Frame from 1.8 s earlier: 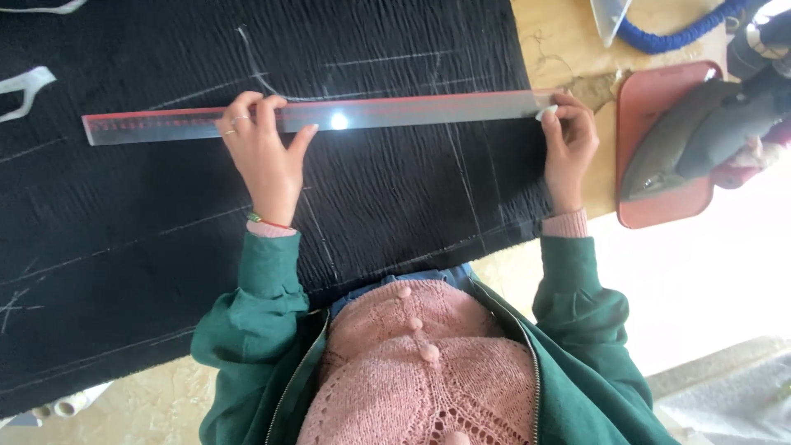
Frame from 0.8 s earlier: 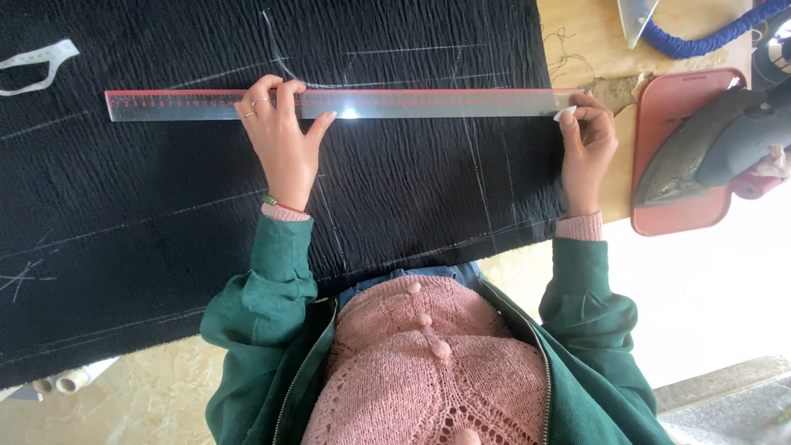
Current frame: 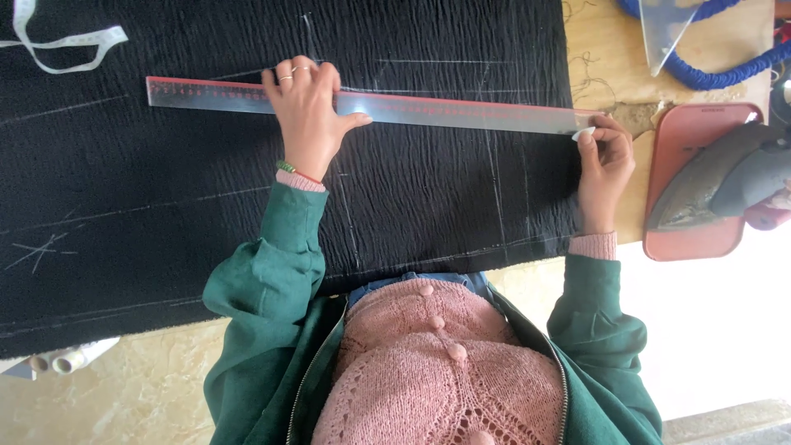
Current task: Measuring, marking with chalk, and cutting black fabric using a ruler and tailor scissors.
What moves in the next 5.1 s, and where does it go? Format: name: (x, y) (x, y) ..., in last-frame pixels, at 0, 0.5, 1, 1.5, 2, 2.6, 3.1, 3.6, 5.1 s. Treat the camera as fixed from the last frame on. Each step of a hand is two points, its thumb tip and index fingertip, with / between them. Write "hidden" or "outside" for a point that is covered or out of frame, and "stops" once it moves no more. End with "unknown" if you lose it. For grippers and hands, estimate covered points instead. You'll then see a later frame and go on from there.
clear ruler with red edge: (373, 108) (380, 130) (424, 215) (598, 98) (606, 102) (603, 89) (534, 94) stops
white tailor's chalk: (582, 133) (578, 152) (523, 273) (597, 245) (592, 196) hidden hidden hidden hidden
left hand: (370, 120)/(330, 93) (379, 141)/(374, 125) (436, 246)/(433, 191) (465, 287)/(488, 243) (465, 288)/(488, 243) (466, 306)/(469, 256) (448, 343)/(441, 304) (422, 381)/(409, 353) (438, 286)/(435, 269)
right hand: (585, 132)/(589, 137) (577, 152)/(584, 156) (517, 278)/(526, 270) (601, 234)/(600, 243) (602, 191)/(604, 194) (625, 100)/(626, 95) (597, 169)/(602, 159) (607, 150)/(610, 145) unknown

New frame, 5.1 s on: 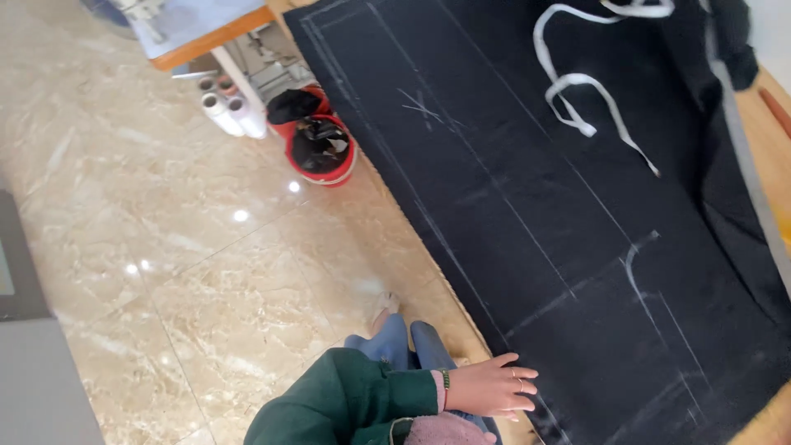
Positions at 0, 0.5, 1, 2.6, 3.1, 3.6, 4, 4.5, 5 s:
left hand: (517, 419)/(529, 408) (471, 362)/(474, 360) (506, 355)/(495, 354) unknown

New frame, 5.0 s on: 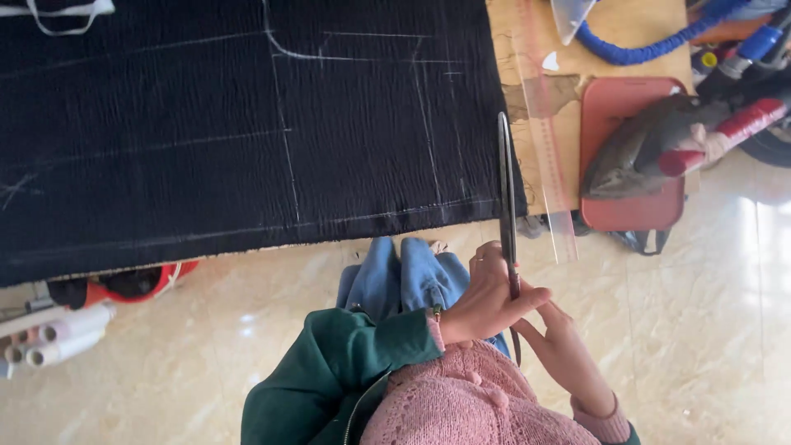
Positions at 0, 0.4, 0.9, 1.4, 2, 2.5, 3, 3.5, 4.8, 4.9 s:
large tailor scissors: (510, 247) (527, 252) (497, 282) (486, 328) (476, 300) (472, 285) (470, 278) (469, 275) (465, 268) (464, 264)
left hand: (542, 294)/(510, 272) (503, 299)/(503, 267) (427, 227)/(431, 214) (432, 220)/(430, 217) (428, 245)/(440, 234) (430, 230)/(440, 214) stops
right hand: (510, 319)/(509, 280) (538, 304)/(547, 272) (511, 327)/(483, 299) (499, 361)/(489, 335) (485, 328)/(469, 304) (475, 310)/(462, 285) (468, 299)/(463, 276) (469, 293)/(459, 283) (467, 285)/(451, 285) (466, 280)/(451, 278)

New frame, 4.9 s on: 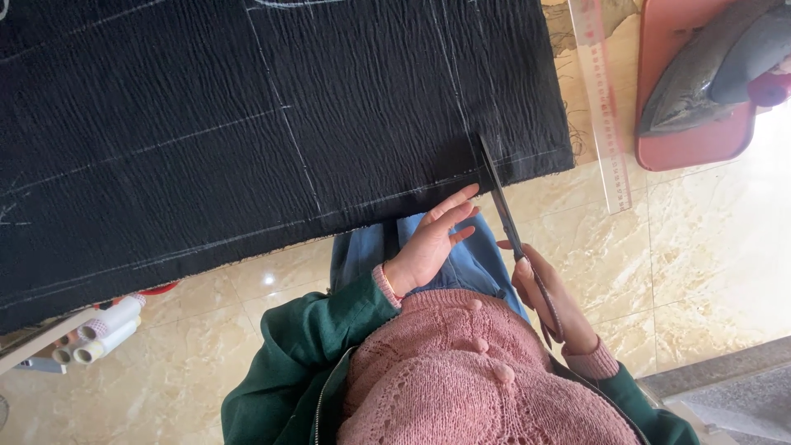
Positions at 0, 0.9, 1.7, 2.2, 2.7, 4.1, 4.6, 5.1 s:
clear ruler with red edge: (593, 59) (593, 59) (593, 59) (593, 59) (593, 59) outside (423, 68) (375, 18)
large tailor scissors: (513, 237) (503, 212) (490, 175) (520, 229) outside outside stops
left hand: (470, 204)/(476, 182) (465, 201)/(475, 184) (453, 202)/(466, 185) (447, 208)/(468, 194) (467, 193)/(493, 181) (408, 168)/(433, 157) (350, 138)/(318, 87) (356, 82)/(316, 30)
right hand: (520, 258)/(498, 252) (507, 225)/(485, 238) (492, 188)/(477, 210) (520, 246)/(502, 248) (592, 3)/outside (582, 57)/(598, 56) (493, 113)/(509, 70) (444, 40)/outside

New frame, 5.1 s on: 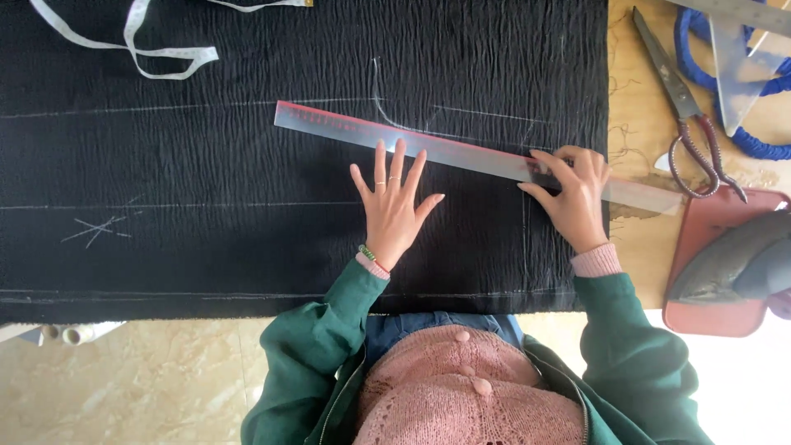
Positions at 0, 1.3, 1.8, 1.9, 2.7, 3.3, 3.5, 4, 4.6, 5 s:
white tailor's chalk: (664, 162) (664, 162) (661, 159) (659, 158) (506, 138) (484, 149) (573, 163) (517, 153) (522, 151) (410, 130)
left hand: (443, 196)/(426, 153) (439, 194)/(422, 149) (437, 194)/(421, 148) (438, 194)/(421, 148) (487, 210)/(473, 164) (491, 204)/(476, 156) (493, 197)/(474, 156) (535, 211)/(531, 168) (501, 196)/(482, 161) (477, 191)/(454, 151)
right hand: (524, 185)/(538, 155) (680, 180)/(668, 188) (652, 163)/(668, 164) (653, 163)/(668, 164) (510, 139)/(508, 130) (492, 143)/(494, 149) (574, 156)/(570, 161) (520, 143)/(520, 153) (523, 146)/(528, 151) (422, 121)/(428, 131)

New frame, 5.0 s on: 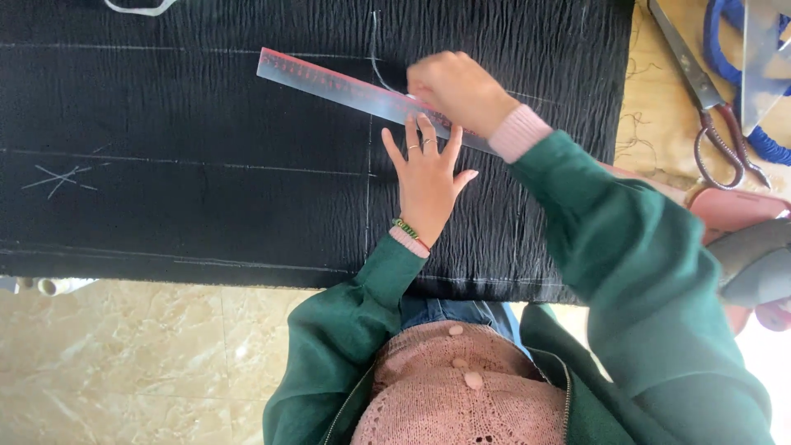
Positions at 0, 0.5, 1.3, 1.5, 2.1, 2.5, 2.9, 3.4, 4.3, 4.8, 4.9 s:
clear ruler with red edge: (472, 133) (481, 136) (651, 183) (668, 169) (653, 198) stops
white tailor's chalk: (412, 96) (577, 175) (602, 261) (619, 236) (627, 222) stops
large tailor scissors: (707, 96) (707, 96) (707, 96) (707, 96) (707, 96) (699, 96) (698, 94) (698, 137) (540, 294) (542, 265) (542, 264)
black fabric with chalk lines: (290, 130) (290, 130) (290, 130) (290, 130) (290, 130) (290, 130) (290, 130) (301, 132) (311, 132) stops
left hand: (477, 171)/(456, 124) (467, 147)/(453, 114) (472, 308)/(487, 286) (462, 315)/(481, 296) (489, 305)/(502, 288) (496, 292)/(507, 285) (503, 290)/(501, 289) (483, 277)/(478, 271) (473, 285)/(475, 280) (481, 288)/(486, 284) (481, 288)/(486, 285)
right hand: (426, 87)/(430, 99) (579, 168)/(584, 170) (610, 261)/(614, 265) (625, 235)/(630, 241) (670, 196)/(680, 198) (730, 164)/(745, 134) (716, 151)/(755, 126) (723, 212)/(760, 178) (559, 321)/(519, 310) (559, 287)/(528, 260) (559, 286)/(525, 260)

